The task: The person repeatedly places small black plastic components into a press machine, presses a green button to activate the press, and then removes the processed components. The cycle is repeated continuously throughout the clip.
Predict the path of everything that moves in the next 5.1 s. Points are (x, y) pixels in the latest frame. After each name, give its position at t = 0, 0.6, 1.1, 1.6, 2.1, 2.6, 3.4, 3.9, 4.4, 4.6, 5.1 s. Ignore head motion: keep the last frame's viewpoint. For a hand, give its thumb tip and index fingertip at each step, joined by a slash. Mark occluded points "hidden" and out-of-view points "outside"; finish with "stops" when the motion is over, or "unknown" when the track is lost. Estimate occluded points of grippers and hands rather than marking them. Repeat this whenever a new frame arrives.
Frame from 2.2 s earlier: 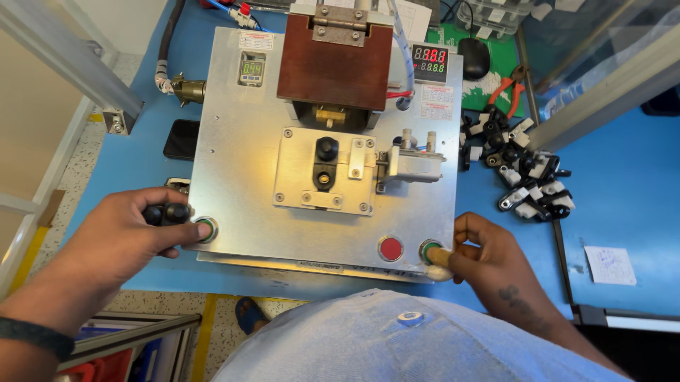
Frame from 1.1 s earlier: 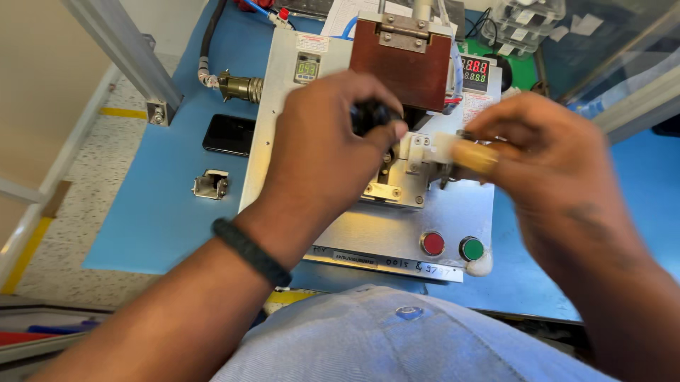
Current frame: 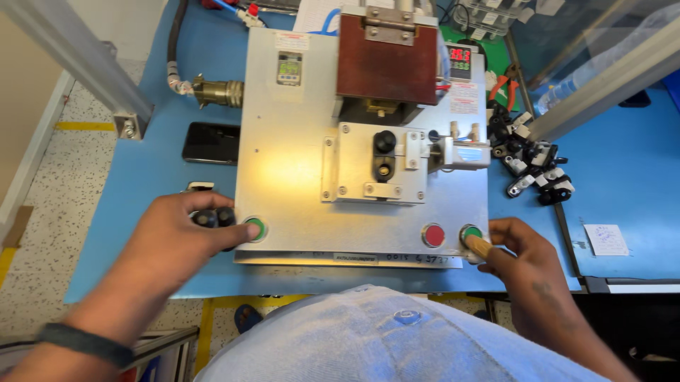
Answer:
pair of black plastic components: (204, 219) outside hidden hidden hidden hidden hidden hidden hidden hidden hidden
black plastic component: (225, 218) (30, 235) hidden hidden hidden hidden hidden hidden hidden hidden hidden
black plastic component: (384, 155) (384, 155) (380, 156) (381, 156) (383, 156) (383, 156) (383, 156) (383, 144) (166, 176) (169, 181) (193, 217)
black plastic component: hidden hidden hidden hidden hidden (515, 184) (527, 184) (527, 190) (384, 145) (385, 148) (469, 291)
left hand: (260, 230)/(243, 224) (88, 234)/(68, 229) unknown
right hand: (472, 240)/(471, 236) (430, 163)/(440, 139) (380, 158)/(375, 151) (391, 146)/(381, 148) (462, 173)/(466, 153) (468, 240)/(471, 234) (537, 190)/(537, 169) (520, 166)/(521, 163) (351, 126)/(390, 128) (348, 125)/(387, 124) (472, 270)/(475, 276)

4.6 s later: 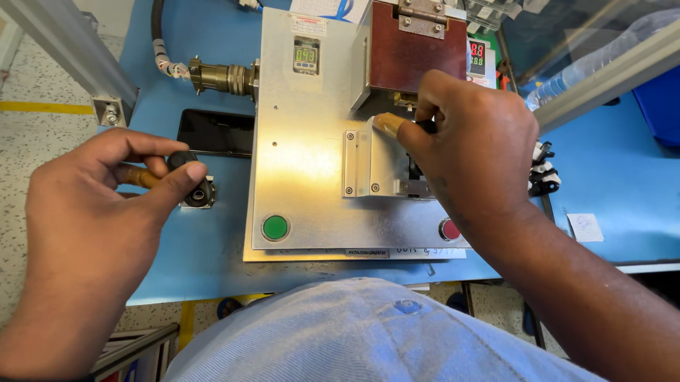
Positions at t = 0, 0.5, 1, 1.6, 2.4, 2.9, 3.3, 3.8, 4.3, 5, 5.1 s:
black plastic component: (189, 176) (208, 214) (228, 231) (233, 225) (233, 226) (235, 224) (234, 223) (233, 221) (239, 221) stops
black plastic component: (421, 146) (482, 285) (458, 230) (423, 150) (410, 153) (404, 154) (402, 153) (402, 153) (411, 153) stops
left hand: (197, 173)/(181, 154) (211, 198)/(204, 195) (257, 235)/(251, 221) (283, 227)/(272, 221) (282, 226)/(275, 223) (285, 227)/(272, 226) (284, 224)/(271, 219) (281, 230)/(268, 220) (286, 247)/(266, 210) (290, 246)/(259, 205) (291, 242)/(262, 208)
right hand: (384, 122)/(427, 122) (487, 265)/(487, 271) (454, 262)/(448, 241) (426, 144)/(432, 126) (405, 143)/(414, 131) (409, 150)/(417, 130) (480, 230)/(472, 219) (500, 203)/(516, 173) (409, 156)/(423, 139) (433, 144)/(422, 133) (437, 141)/(428, 131)

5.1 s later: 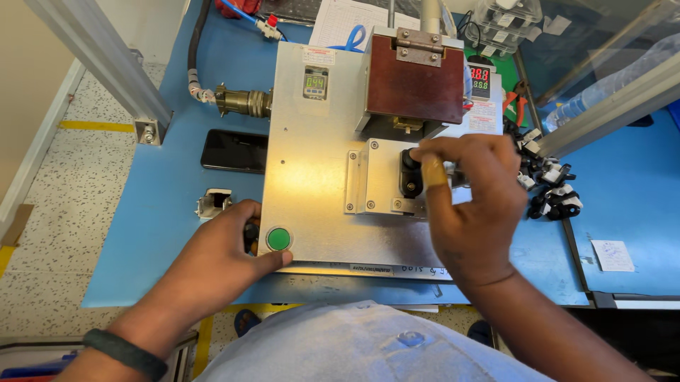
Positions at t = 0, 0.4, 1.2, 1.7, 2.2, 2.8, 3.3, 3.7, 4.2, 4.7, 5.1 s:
black plastic component: (251, 233) (248, 231) (246, 233) (379, 175) (393, 173) (175, 238) (225, 243) (238, 234) stops
black plastic component: (411, 172) (415, 173) (415, 173) (415, 173) (407, 173) (215, 221) (248, 233) (253, 230) (250, 233) stops
black plastic component: hidden hidden hidden hidden (485, 206) (457, 192) (423, 176) (414, 175) (404, 175) (394, 175) (394, 175)
left hand: (294, 251)/(271, 219) (288, 236)/(281, 231) (283, 238)/(270, 235) (420, 183)/(397, 160) (429, 167)/(413, 153) (212, 206)/(206, 202) (269, 237)/(266, 231) (288, 242)/(281, 232) (287, 247)/(273, 239) (287, 241)/(273, 236) (285, 248)/(272, 240)
right hand: (431, 160)/(421, 151) (498, 253)/(499, 242) (470, 249)/(469, 237) (455, 137)/(449, 126) (484, 219)/(477, 199) (486, 289)/(477, 269) (419, 180)/(426, 158) (404, 174)/(405, 165) (407, 174)/(407, 158) (485, 242)/(483, 232) (481, 252)/(472, 255)

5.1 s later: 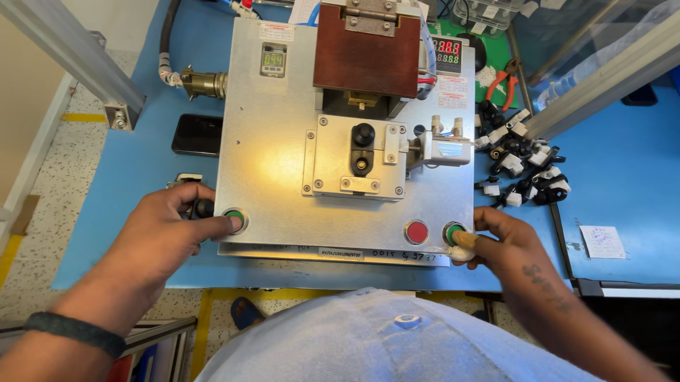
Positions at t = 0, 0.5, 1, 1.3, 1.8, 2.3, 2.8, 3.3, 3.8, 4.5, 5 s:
black plastic component: (187, 210) hidden hidden hidden hidden hidden hidden (330, 131) (147, 98) (181, 204) (182, 210)
black plastic component: (204, 208) (193, 232) (179, 207) (200, 201) (209, 209) (198, 205) (165, 190) (338, 129) (181, 92) (208, 207) (204, 211)
black plastic component: (362, 149) (368, 162) (366, 144) (369, 144) (367, 152) (367, 152) (367, 152) (366, 140) (204, 113) hidden hidden
black plastic component: hidden hidden hidden hidden hidden (495, 191) (486, 197) (497, 175) (363, 147) (363, 154) (363, 154)
left hand: (241, 223)/(231, 216) (201, 206)/(209, 208) (183, 191)/(200, 190) (224, 200)/(226, 206) (241, 221)/(228, 213) (241, 219)/(229, 217) (216, 193)/(209, 188) (381, 148)/(364, 118) (217, 74)/(206, 72) (231, 228)/(216, 222) (245, 225)/(222, 225)
right hand: (452, 232)/(448, 236) (343, 158)/(334, 138) (368, 137)/(360, 128) (371, 143)/(356, 132) (463, 229)/(488, 213) (458, 240)/(455, 233) (469, 202)/(464, 192) (505, 177)/(496, 160) (352, 141)/(362, 125) (436, 179)/(465, 141) (456, 240)/(458, 239)

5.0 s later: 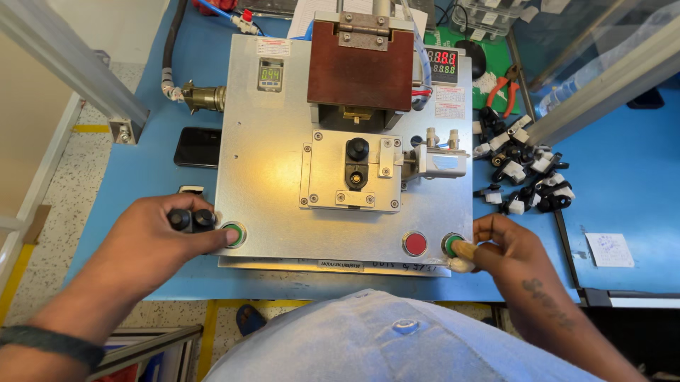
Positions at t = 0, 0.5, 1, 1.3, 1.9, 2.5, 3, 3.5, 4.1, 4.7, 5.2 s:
black plastic component: (180, 220) (156, 237) (156, 226) (161, 219) (178, 216) (176, 215) (175, 213) (180, 212) (166, 192) (151, 210) (140, 223)
black plastic component: (203, 220) (186, 234) (181, 225) (185, 216) (198, 216) (198, 218) (198, 220) (202, 217) (192, 190) (177, 206) (165, 218)
black plastic component: (356, 162) (359, 158) (346, 155) (344, 156) (350, 162) (350, 162) (350, 162) (350, 162) (350, 162) (345, 147) (188, 227)
black plastic component: hidden hidden hidden hidden hidden hidden hidden hidden (490, 228) (449, 163) (340, 163)
left hand: (242, 234)/(220, 234) (209, 227)/(209, 229) (205, 220)/(207, 221) (218, 217)/(212, 222) (230, 228)/(213, 224) (228, 239)/(215, 228) (231, 238)/(217, 230) (231, 238)/(214, 230) (224, 196)/(209, 190) (363, 143)/(346, 125) (192, 219)/(188, 210)
right hand: (455, 244)/(458, 242) (355, 171)/(356, 141) (355, 160)/(336, 148) (356, 147)/(336, 136) (462, 225)/(493, 204) (452, 244)/(452, 235) (452, 247)/(451, 239) (457, 248)/(450, 237) (488, 232)/(468, 213) (455, 153)/(455, 132) (319, 147)/(335, 141)

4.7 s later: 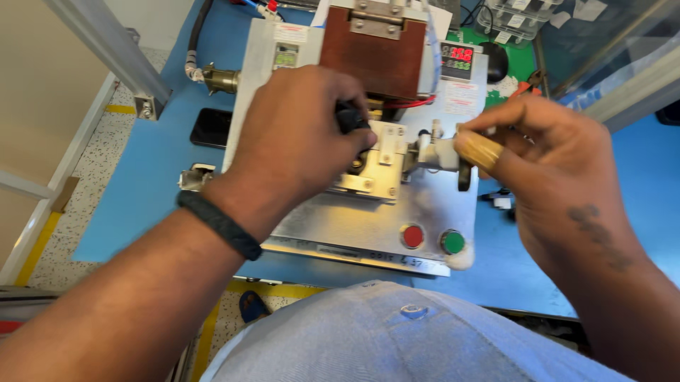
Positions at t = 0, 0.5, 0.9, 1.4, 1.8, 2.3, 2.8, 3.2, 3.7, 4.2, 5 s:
black plastic component: (165, 180) (154, 192) (174, 191) (177, 195) (112, 217) hidden hidden hidden hidden hidden hidden
black plastic component: (190, 179) (178, 190) (196, 192) (199, 194) (132, 208) hidden hidden hidden hidden hidden hidden
black plastic component: (355, 136) (198, 201) (185, 205) (169, 209) (155, 213) hidden hidden hidden hidden hidden hidden
black plastic component: (457, 159) (349, 150) (348, 153) (348, 153) (348, 153) (347, 157) (342, 150) (344, 150) (355, 156) (355, 156) (347, 150)
left hand: (373, 132)/(359, 113) (202, 194)/(200, 186) (229, 211)/(208, 196) (230, 218)/(208, 200) (171, 209)/(157, 202) outside (28, 191)/(8, 183) (221, 198)/(224, 190) (230, 214)/(230, 202) (240, 213)/(234, 210) (361, 163)/(347, 127)
right hand: (464, 149)/(466, 129) (331, 134)/(346, 129) (413, 165)/(441, 129) (450, 248)/(456, 247) (368, 165)/(376, 129) (331, 167)/(340, 149) (335, 144)/(334, 145) (332, 139)/(330, 135) (384, 177)/(378, 152) (453, 257)/(451, 245) (507, 208)/(511, 197)

